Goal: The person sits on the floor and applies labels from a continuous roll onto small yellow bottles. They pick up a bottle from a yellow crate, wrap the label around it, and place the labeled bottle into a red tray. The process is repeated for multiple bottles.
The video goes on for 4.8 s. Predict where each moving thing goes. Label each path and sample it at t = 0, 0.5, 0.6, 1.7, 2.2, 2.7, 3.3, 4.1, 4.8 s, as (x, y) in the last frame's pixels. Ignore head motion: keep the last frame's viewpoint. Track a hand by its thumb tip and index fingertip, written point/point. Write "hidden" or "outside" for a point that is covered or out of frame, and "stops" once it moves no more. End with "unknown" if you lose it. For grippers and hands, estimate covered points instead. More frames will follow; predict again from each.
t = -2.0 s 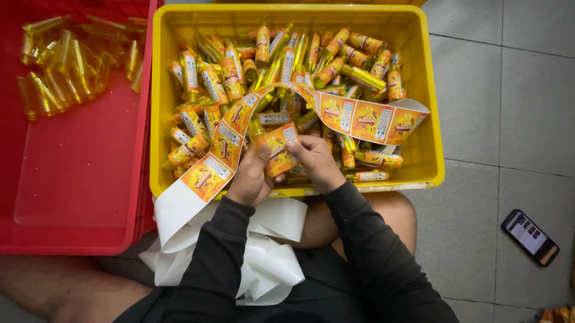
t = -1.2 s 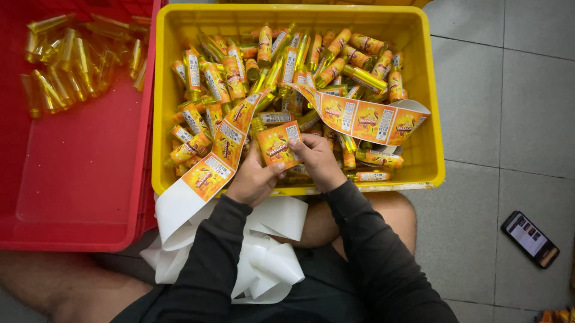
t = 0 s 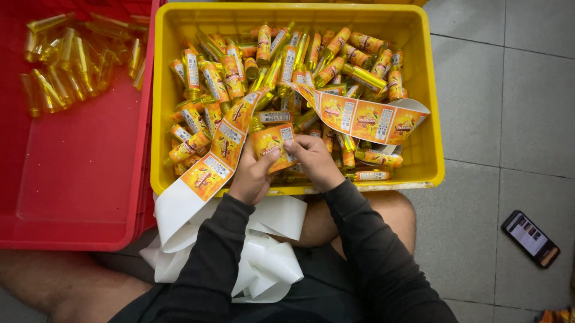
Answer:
left hand: (279, 148)/(269, 127) (277, 148)/(268, 127) (275, 146)/(269, 129) (272, 142)/(271, 130) (279, 145)/(277, 137) (272, 135)/(273, 135) (272, 138)/(272, 129) (280, 150)/(272, 133) (265, 140)/(271, 131)
right hand: (286, 142)/(286, 153) (285, 141)/(286, 153) (285, 141)/(285, 152) (282, 141)/(282, 148) (281, 143)/(282, 151) (278, 152)/(280, 160) (281, 147)/(281, 155) (286, 141)/(284, 150) (284, 140)/(280, 150)

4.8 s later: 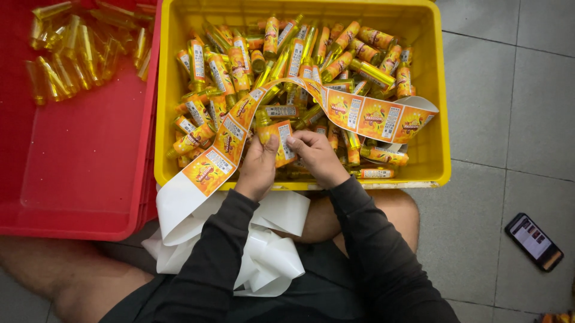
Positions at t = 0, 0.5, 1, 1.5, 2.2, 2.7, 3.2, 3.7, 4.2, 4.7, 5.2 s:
small yellow bottle: (270, 137) (269, 139) (268, 141) (270, 136) (277, 139) (277, 142) (280, 141) (281, 141) (286, 140) (289, 136) (288, 135)
orange label: (279, 143) (276, 142) (275, 146) (277, 141) (285, 138) (287, 140) (287, 139) (289, 140) (293, 139) (295, 134) (294, 134)
left hand: (270, 135)/(275, 127) (278, 141)/(274, 131) (276, 136)/(272, 131) (280, 143)/(272, 126) (284, 143)/(275, 134) (286, 142)/(280, 132) (288, 144)/(272, 127) (287, 143)/(277, 132) (290, 143)/(279, 135) (285, 140)/(279, 131) (284, 142)/(278, 128)
right hand: (288, 136)/(285, 146) (284, 144)/(282, 147) (280, 152)/(282, 148) (284, 144)/(286, 144) (290, 141)/(294, 136) (287, 141)/(292, 135) (292, 141)/(296, 134) (292, 139)/(296, 133) (296, 138)/(301, 131) (298, 137)/(302, 121) (297, 137)/(301, 114)

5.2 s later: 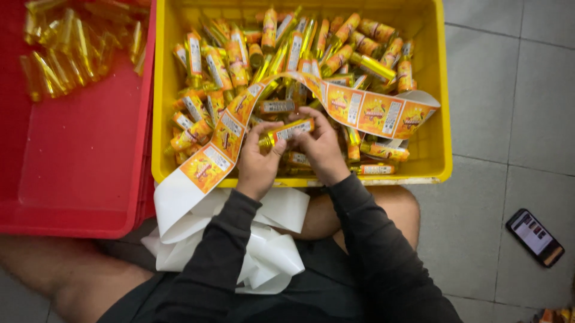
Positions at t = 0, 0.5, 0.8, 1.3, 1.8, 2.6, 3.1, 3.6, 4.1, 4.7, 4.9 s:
small yellow bottle: (287, 132) (287, 134) (287, 136) (294, 135) (355, 62) (376, 50) stops
orange label: (294, 130) (292, 132) (294, 136) (297, 135) (355, 62) (379, 51) stops
roll of orange labels with trailing strip: (343, 103) (343, 103) (343, 103) (343, 103) (344, 107) (306, 87) (320, 68) (310, 71) (326, 69) (298, 95) (281, 94)
orange label: (207, 168) (207, 168) (207, 168) (207, 168) (224, 175) (252, 185) (286, 166) (284, 170) (290, 170) (264, 172) (257, 184)
left hand: (283, 139)/(277, 124) (282, 138)/(273, 123) (279, 136)/(280, 130) (271, 139)/(273, 119) (248, 142)/(212, 107) (267, 208)/(257, 178) (279, 189)/(278, 175) (277, 193)/(279, 177) (284, 204)/(283, 176) (269, 212)/(269, 193) (264, 214)/(275, 199)
right hand: (296, 133)/(300, 110) (301, 131)/(299, 112) (299, 131)/(301, 120) (313, 126)/(307, 122) (338, 112)/(379, 79) (265, 174)/(278, 170) (295, 157)/(313, 123) (304, 167)/(310, 148) (305, 163)/(324, 139) (269, 197)/(270, 190) (270, 204)/(270, 197)

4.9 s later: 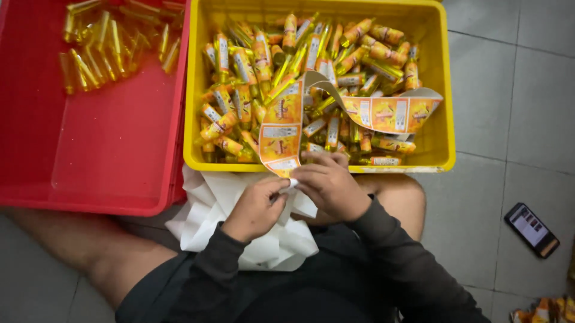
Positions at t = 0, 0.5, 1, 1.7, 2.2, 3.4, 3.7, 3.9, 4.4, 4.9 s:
roll of orange labels with trailing strip: (305, 88) (324, 105) (334, 107) (367, 140) stops
orange label: (284, 166) (270, 183) (296, 173) (138, 138) (124, 57) (333, 86) (316, 114) (315, 116) (318, 114) (317, 120)
small yellow bottle: (164, 42) (164, 42) (164, 42) (164, 42) hidden (161, 90) (268, 99) (274, 110) (267, 114) (276, 107)
left hand: (288, 195)/(298, 182) (276, 211)/(293, 196) (267, 213)/(277, 203) (147, 170)/(120, 145) (154, 90)/(150, 82) (176, 98)/(173, 92) (265, 111)/(265, 96) (271, 115)/(273, 100) (272, 124)/(268, 104) (281, 127)/(268, 103)
right hand: (295, 184)/(295, 179) (288, 201)/(286, 195) (309, 166)/(305, 165) (143, 176)/(134, 145) (137, 54)/(144, 67) (340, 89)/(346, 91) (315, 112)/(322, 104) (309, 111)/(317, 108) (319, 113)/(320, 108) (317, 114)/(317, 109)

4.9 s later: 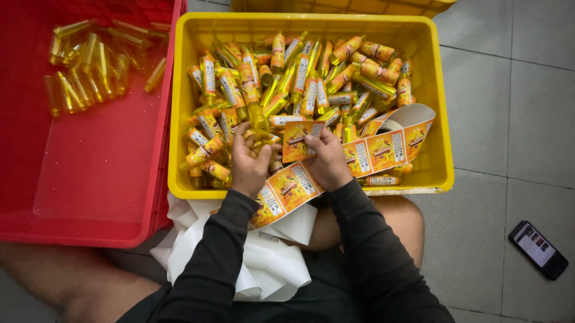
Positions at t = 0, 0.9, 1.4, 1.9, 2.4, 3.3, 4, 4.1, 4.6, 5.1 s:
orange label: (303, 141) (298, 142) (297, 144) (294, 144) (293, 145) (293, 145) (291, 146) (292, 147) (287, 158) (291, 154)
small yellow bottle: (260, 128) (259, 130) (268, 133) (268, 134) (270, 136) (270, 137) (273, 140) (274, 141) (267, 160) (273, 156)
left hand: (267, 148)/(253, 123) (258, 140)/(259, 122) (266, 143)/(263, 123) (268, 142)/(263, 124) (271, 145)/(266, 125) (269, 144)/(268, 124) (268, 146)/(271, 126) (268, 152)/(267, 129) (267, 164)/(267, 136) (295, 173)/(281, 152)
right hand: (303, 134)/(304, 128) (295, 135)/(299, 132) (294, 138)/(298, 133) (291, 140)/(295, 134) (289, 140)/(293, 134) (288, 140)/(291, 134) (289, 141)/(294, 135) (289, 142)/(295, 135) (287, 152)/(293, 144) (287, 150)/(292, 143)

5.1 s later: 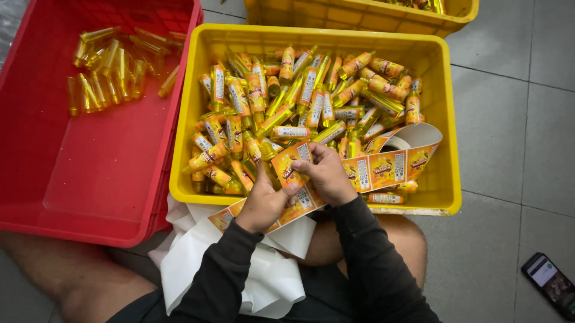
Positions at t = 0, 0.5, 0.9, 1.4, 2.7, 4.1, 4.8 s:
orange label: (293, 166) (290, 166) (291, 164) (290, 162) (288, 142) (283, 140) (288, 142)
left hand: (296, 185)/(284, 164) (273, 157)/(285, 151) (292, 177)/(286, 161) (295, 169)/(288, 156) (291, 159)/(282, 142) (279, 157)/(272, 144) (285, 161)/(276, 144)
right hand: (289, 162)/(295, 155) (286, 162)/(293, 154) (287, 159)/(292, 152) (284, 158)/(291, 151) (300, 156)/(321, 124) (304, 149)/(305, 135) (300, 153)/(302, 132)

